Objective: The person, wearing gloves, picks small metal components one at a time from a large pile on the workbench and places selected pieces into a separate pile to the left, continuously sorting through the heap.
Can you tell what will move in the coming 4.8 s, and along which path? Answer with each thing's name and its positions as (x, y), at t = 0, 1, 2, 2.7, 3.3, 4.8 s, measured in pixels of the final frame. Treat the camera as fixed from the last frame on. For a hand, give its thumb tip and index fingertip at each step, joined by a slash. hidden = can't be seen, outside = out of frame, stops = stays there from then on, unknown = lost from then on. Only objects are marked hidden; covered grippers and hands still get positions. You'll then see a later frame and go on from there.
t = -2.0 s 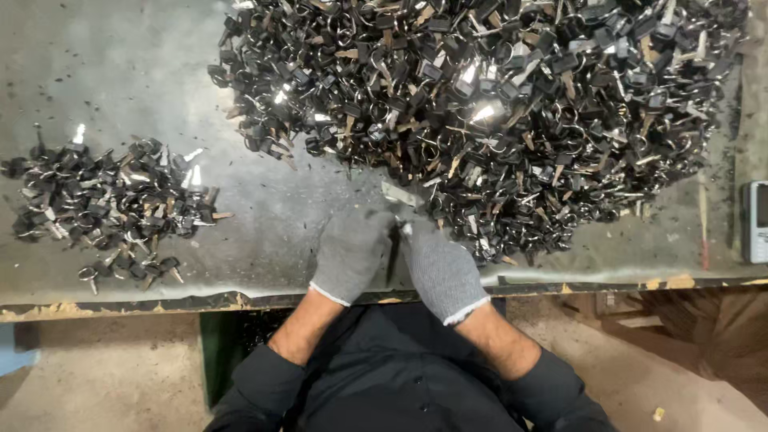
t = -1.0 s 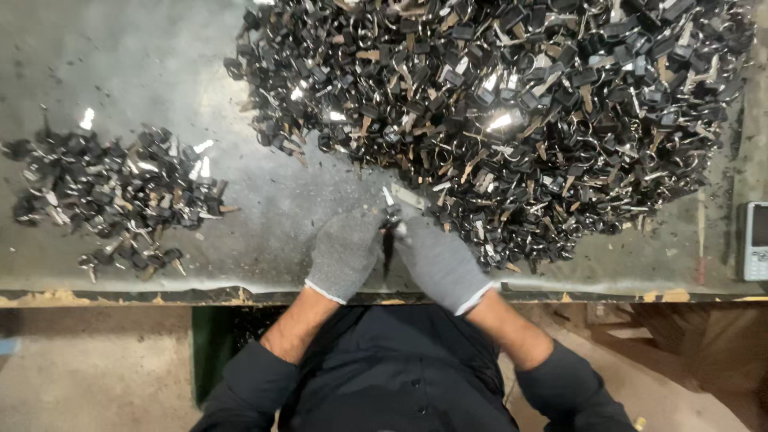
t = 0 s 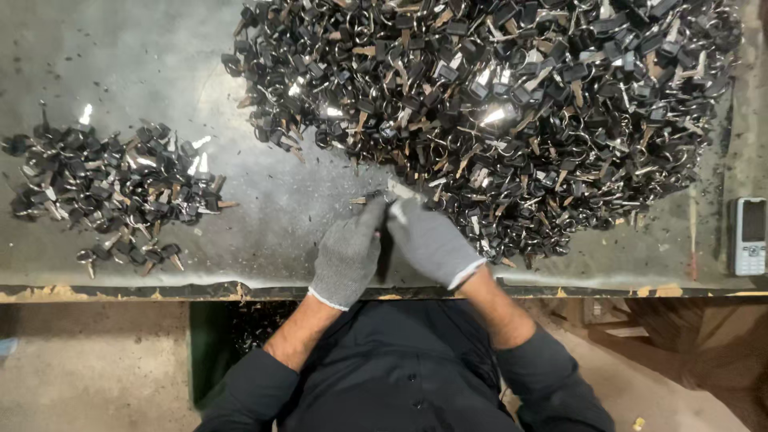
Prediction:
black-headed keys on ring: hidden (391, 200) (391, 220) stops
small metal trimming blade: (395, 211) (401, 231) hidden hidden (400, 224) (406, 225)
left hand: (373, 234)/(376, 201) (385, 212)/(384, 193) (378, 238)/(374, 238) (397, 199)/(387, 190) (380, 228)/(384, 203) (380, 229)/(374, 214)
right hand: (398, 227)/(408, 219) (403, 249)/(406, 226) (404, 247)/(408, 228) (404, 270)/(409, 247) (399, 244)/(411, 223) (408, 244)/(412, 232)

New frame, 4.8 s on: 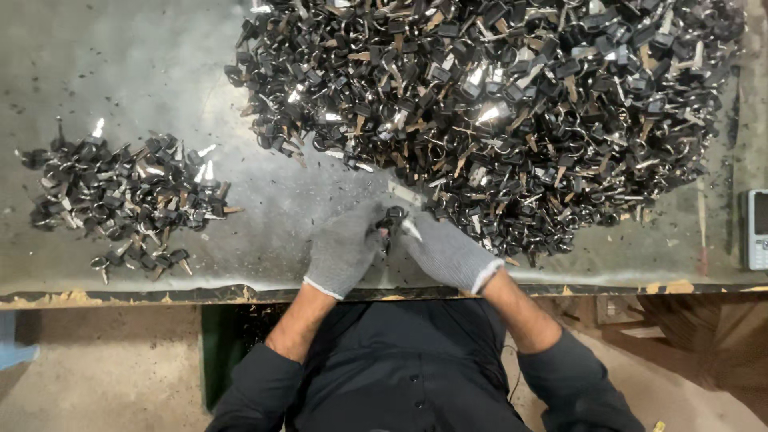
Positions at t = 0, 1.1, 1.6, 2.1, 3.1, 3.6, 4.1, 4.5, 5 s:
black-headed keys on ring: (391, 221) (221, 177) stops
black-headed keys on ring: (350, 161) (401, 206) (394, 214) (399, 214) (398, 219) (393, 216) (398, 224) (392, 223) (306, 196)
left hand: (381, 231)/(375, 216) (377, 231)/(379, 218) (387, 239)/(386, 230) (387, 234)/(385, 223) (384, 237)/(387, 202) (378, 235)/(386, 214) (384, 241)/(381, 223) (383, 240)/(378, 239) (358, 218)/(361, 215)
right hand: (410, 245)/(414, 233) (398, 238)/(412, 223) (415, 221)/(421, 212) (421, 241)/(418, 204) (411, 235)/(413, 205) (420, 239)/(418, 218) (414, 251)/(423, 227) (402, 248)/(413, 236) (413, 248)/(425, 217)

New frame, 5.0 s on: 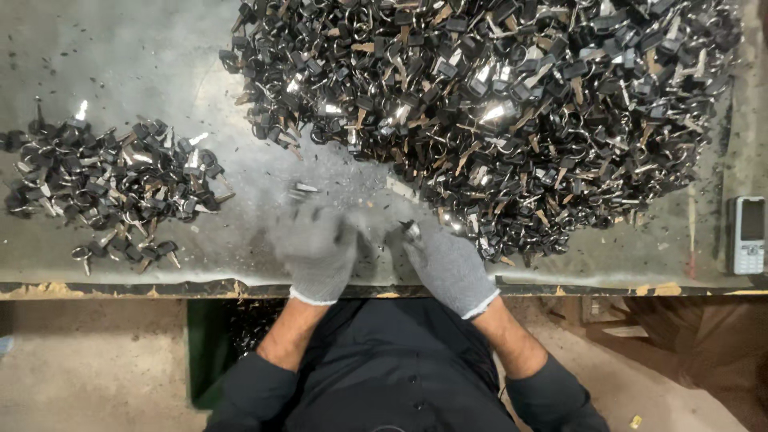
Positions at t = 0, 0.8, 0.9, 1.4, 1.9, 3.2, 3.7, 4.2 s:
black-headed keys on ring: (301, 190) (224, 159) stops
black-headed keys on ring: hidden (413, 215) (419, 231) (387, 207) (388, 205) (393, 215) (390, 200) (392, 209)
small metal trimming blade: (409, 228) (397, 257) (397, 251) (395, 224) hidden hidden (385, 228) (390, 233)
left hand: (354, 214)/(358, 211) (404, 223)/(403, 206) (404, 233)/(403, 221) (376, 226)/(374, 214) (373, 226)/(374, 210) (379, 230)/(380, 220) (369, 233)/(383, 213) (369, 238)/(373, 223)
right hand: (408, 247)/(422, 215) (404, 271)/(407, 238) (405, 269)/(414, 254) (391, 239)/(404, 221) (400, 228)/(408, 210) (400, 236)/(409, 225) (394, 236)/(398, 220) (402, 247)/(411, 221)

